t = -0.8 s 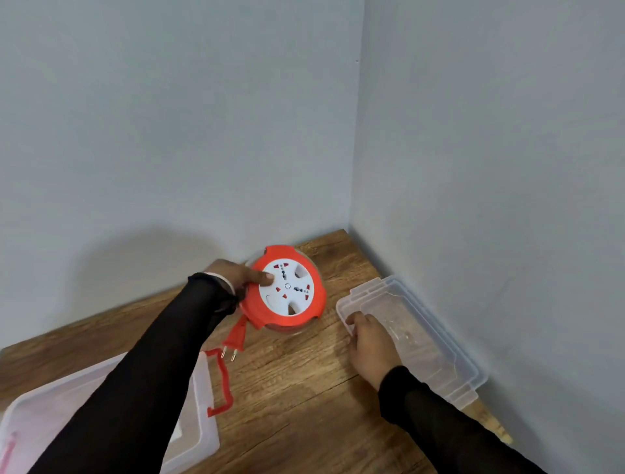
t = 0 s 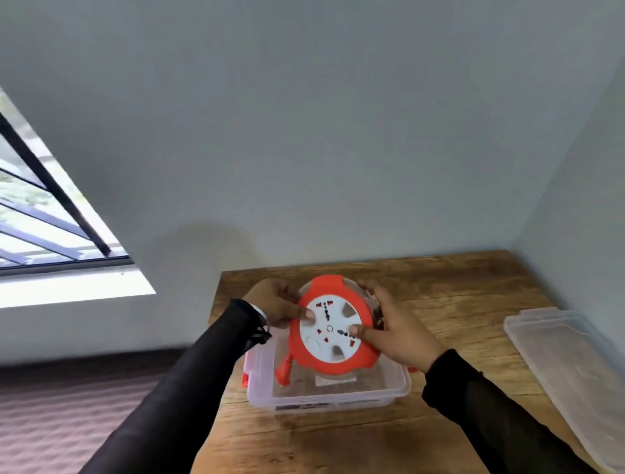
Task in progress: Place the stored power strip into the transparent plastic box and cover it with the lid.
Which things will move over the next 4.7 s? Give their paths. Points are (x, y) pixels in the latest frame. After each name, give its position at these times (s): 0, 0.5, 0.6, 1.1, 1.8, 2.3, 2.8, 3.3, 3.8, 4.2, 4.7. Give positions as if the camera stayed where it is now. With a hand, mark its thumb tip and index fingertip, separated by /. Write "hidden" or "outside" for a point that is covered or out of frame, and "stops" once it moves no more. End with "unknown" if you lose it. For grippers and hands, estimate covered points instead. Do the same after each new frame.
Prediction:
red and white round power strip reel: (331, 327) (328, 358) (338, 359) (338, 359) (338, 359) (338, 359) (338, 359) (338, 359) (339, 359) (332, 300) (329, 264)
transparent plastic box with red latches: (327, 371) (327, 371) (327, 371) (327, 371) (327, 371) (327, 371) (327, 371) (330, 365) (328, 361) (323, 307) (320, 270)
transparent plastic lid: (576, 381) (576, 381) (576, 381) (593, 388) (419, 268) (330, 336) (332, 356) (330, 357) (328, 355) (324, 302) (322, 266)
left hand: (313, 320)/(300, 306) (310, 330)/(289, 326) (319, 322)/(296, 310) (489, 334)/(479, 332) (379, 254)/(368, 250) (259, 323)/(248, 337) (260, 342)/(250, 359) (271, 348)/(261, 356) (258, 340)/(246, 332) (268, 283)/(263, 286) (270, 251)/(261, 246)
right hand: (346, 327)/(354, 281) (357, 335)/(355, 328) (362, 326)/(362, 321) (567, 382)/(556, 373) (485, 253)/(480, 234) (372, 314)/(378, 305) (386, 331)/(391, 324) (385, 335)/(394, 326) (389, 330)/(392, 322) (377, 282)/(380, 277) (368, 247)/(374, 245)

